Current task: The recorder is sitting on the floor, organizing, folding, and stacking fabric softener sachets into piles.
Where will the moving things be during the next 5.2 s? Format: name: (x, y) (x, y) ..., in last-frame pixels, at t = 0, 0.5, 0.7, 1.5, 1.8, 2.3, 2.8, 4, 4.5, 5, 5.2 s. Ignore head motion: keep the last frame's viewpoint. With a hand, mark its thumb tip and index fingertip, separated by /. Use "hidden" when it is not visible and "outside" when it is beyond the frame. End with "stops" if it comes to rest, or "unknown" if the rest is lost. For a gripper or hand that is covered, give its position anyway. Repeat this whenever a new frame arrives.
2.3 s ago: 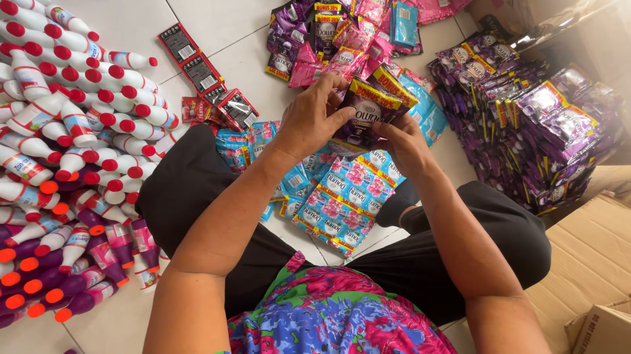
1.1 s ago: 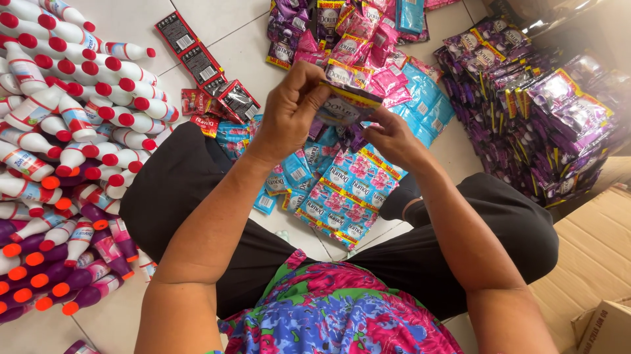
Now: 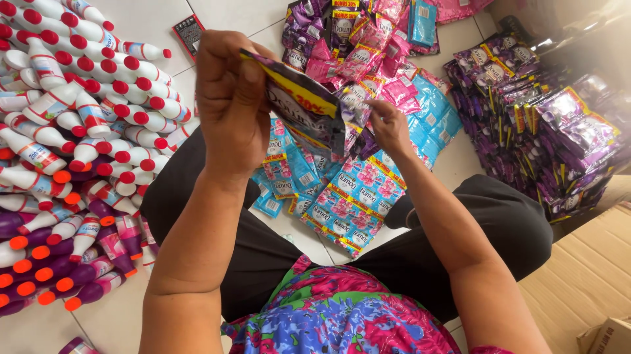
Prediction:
folded bundle of purple Downy sachets: (306, 110) (349, 94) (354, 93) (359, 112) (363, 110) (349, 136) (330, 149) (353, 102) (371, 112) (365, 125) (351, 119)
left hand: (251, 67)/(250, 66) (326, 75)/(320, 76) (329, 75)/(324, 76) (350, 96)/(342, 98) (353, 93)/(346, 96) (321, 100)/(321, 94) (321, 124)/(316, 117) (343, 78)/(332, 82) (374, 110)/(365, 70) (361, 102)/(357, 98) (335, 95)/(332, 90)
right hand: (368, 112)/(362, 104) (391, 80)/(383, 71) (396, 80)/(388, 69) (386, 90)/(378, 86) (378, 108)/(377, 98) (356, 128)/(386, 106) (388, 107)/(384, 97) (374, 103)/(368, 92) (405, 85)/(399, 87) (405, 96)/(361, 102) (358, 127)/(347, 114)

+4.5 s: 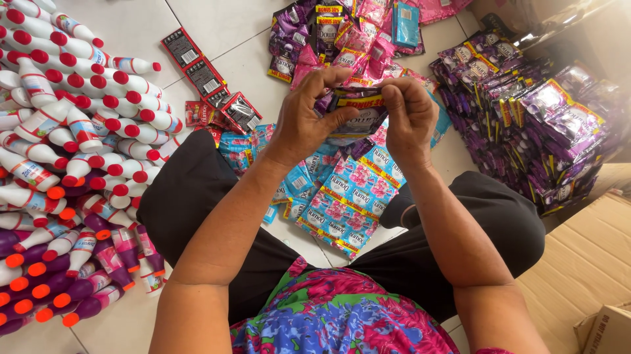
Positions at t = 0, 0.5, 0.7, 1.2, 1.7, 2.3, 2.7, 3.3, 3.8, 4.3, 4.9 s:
folded bundle of purple Downy sachets: (357, 114) (351, 127) (338, 121) (286, 122) (259, 138) (278, 175) (288, 176) (277, 153) (322, 146) (341, 114) (340, 117)
left hand: (359, 111)/(348, 74) (345, 104)/(340, 101) (318, 98)/(315, 93) (239, 87)/(244, 85) (153, 101)/(180, 94) (197, 144)/(226, 138) (225, 143)/(246, 135) (178, 115)/(202, 107) (295, 121)/(294, 121) (334, 101)/(326, 95) (329, 89)/(319, 91)
right hand: (388, 87)/(383, 88) (390, 97)/(348, 105) (347, 129)/(336, 118) (312, 176)/(312, 168) (351, 109)/(344, 99) (368, 111)/(367, 108) (351, 182)/(325, 147) (334, 160)/(330, 151) (377, 90)/(379, 76) (370, 96)/(367, 75) (386, 123)/(346, 84)

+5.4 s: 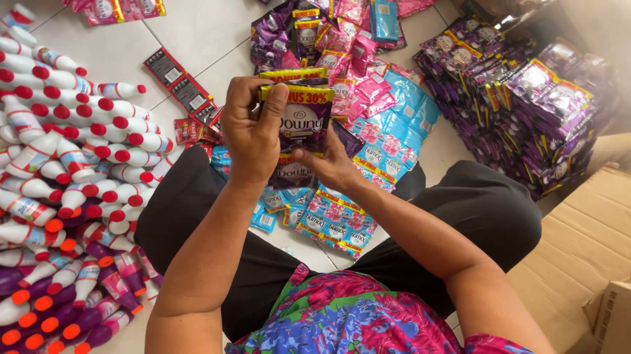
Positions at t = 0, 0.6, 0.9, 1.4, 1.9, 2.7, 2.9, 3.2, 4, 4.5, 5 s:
folded bundle of purple Downy sachets: (298, 123) (350, 92) (391, 66) (482, 41) (601, 74) (585, 125) (580, 126) (569, 121) hidden hidden hidden
long strip of purple Downy sachets: (347, 140) (347, 140) (347, 140) (347, 140) (347, 140) (347, 140) (347, 140) (347, 140) (347, 140) (309, 137) (322, 138)
left hand: (282, 88)/(275, 94) (328, 124)/(312, 68) (355, 146)/(337, 78) (426, 110)/(423, 54) (546, 108)/(536, 84) (592, 136)/(595, 108) (583, 139)/(612, 107) (564, 148)/(583, 122) (451, 104)/(450, 95) (316, 145)/(304, 131) (322, 153)/(317, 146)
right hand: (296, 152)/(302, 118) (369, 89)/(329, 94) (408, 58)/(368, 58) (511, 20)/(490, 19) (628, 61)/(607, 58) (619, 105)/(619, 107) (607, 110)/(615, 118) (581, 114)/(615, 122) (487, 85)/(500, 67) (339, 143)/(339, 136) (336, 140)/(337, 135)

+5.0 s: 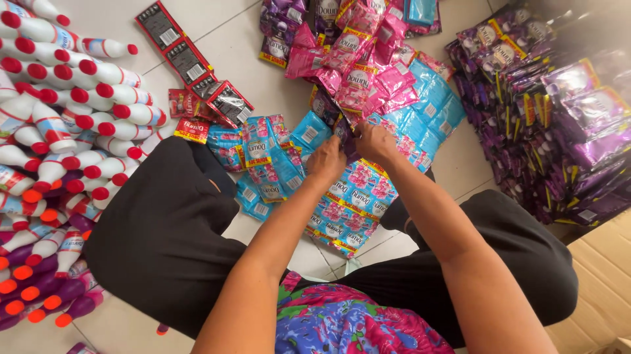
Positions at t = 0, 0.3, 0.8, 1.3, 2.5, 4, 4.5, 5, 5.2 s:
long strip of purple Downy sachets: (342, 130) (348, 107) (342, 139) (365, 138) (382, 127) hidden hidden (454, 105) (425, 115)
left hand: (341, 150)/(336, 142) (336, 124)/(330, 119) (336, 125)/(332, 125) (349, 183)/(342, 183) (337, 140)/(346, 126) unknown
right hand: (356, 139)/(358, 133) (365, 126)/(367, 120) (391, 144)/(383, 147) (358, 174)/(355, 158) (427, 156)/(405, 144) unknown

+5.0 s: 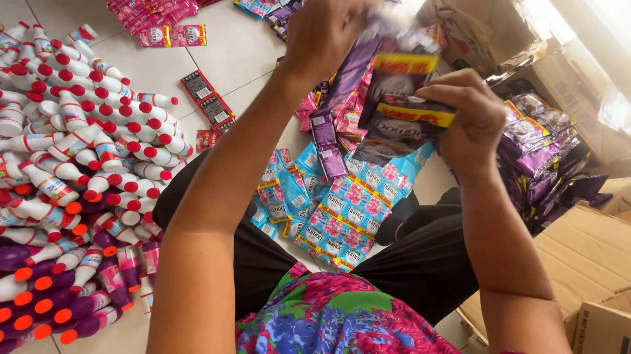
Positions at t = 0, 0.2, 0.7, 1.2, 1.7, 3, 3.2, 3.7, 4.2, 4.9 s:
long strip of purple Downy sachets: (396, 103) (381, 120) (353, 124) (347, 127) (348, 126) (347, 129) (350, 125) (312, 138) (270, 159) (274, 107)
right hand: (438, 101)/(426, 92) (419, 107)/(404, 93) (377, 120)/(364, 106) (376, 125)/(364, 107) (360, 127)/(362, 116) (368, 119)/(363, 118) (384, 108)/(350, 115) (321, 161)/(316, 140) (321, 166)/(310, 160) (317, 135)/(317, 130)

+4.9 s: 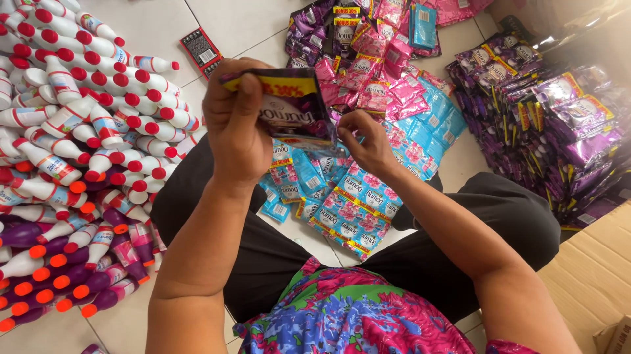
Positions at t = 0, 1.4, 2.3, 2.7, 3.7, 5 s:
long strip of purple Downy sachets: (294, 110) (372, 127) (373, 132) (373, 132) (328, 130) (345, 129)
left hand: (246, 81)/(261, 83) (374, 134)/(369, 105) (376, 130)/(371, 117) (375, 130)/(370, 118) (299, 114)/(302, 109) (337, 131)/(333, 124)
right hand: (340, 132)/(340, 126) (404, 121)/(402, 113) (400, 119)/(398, 115) (398, 119)/(397, 118) (329, 169)/(326, 146) (390, 85)/(384, 72)

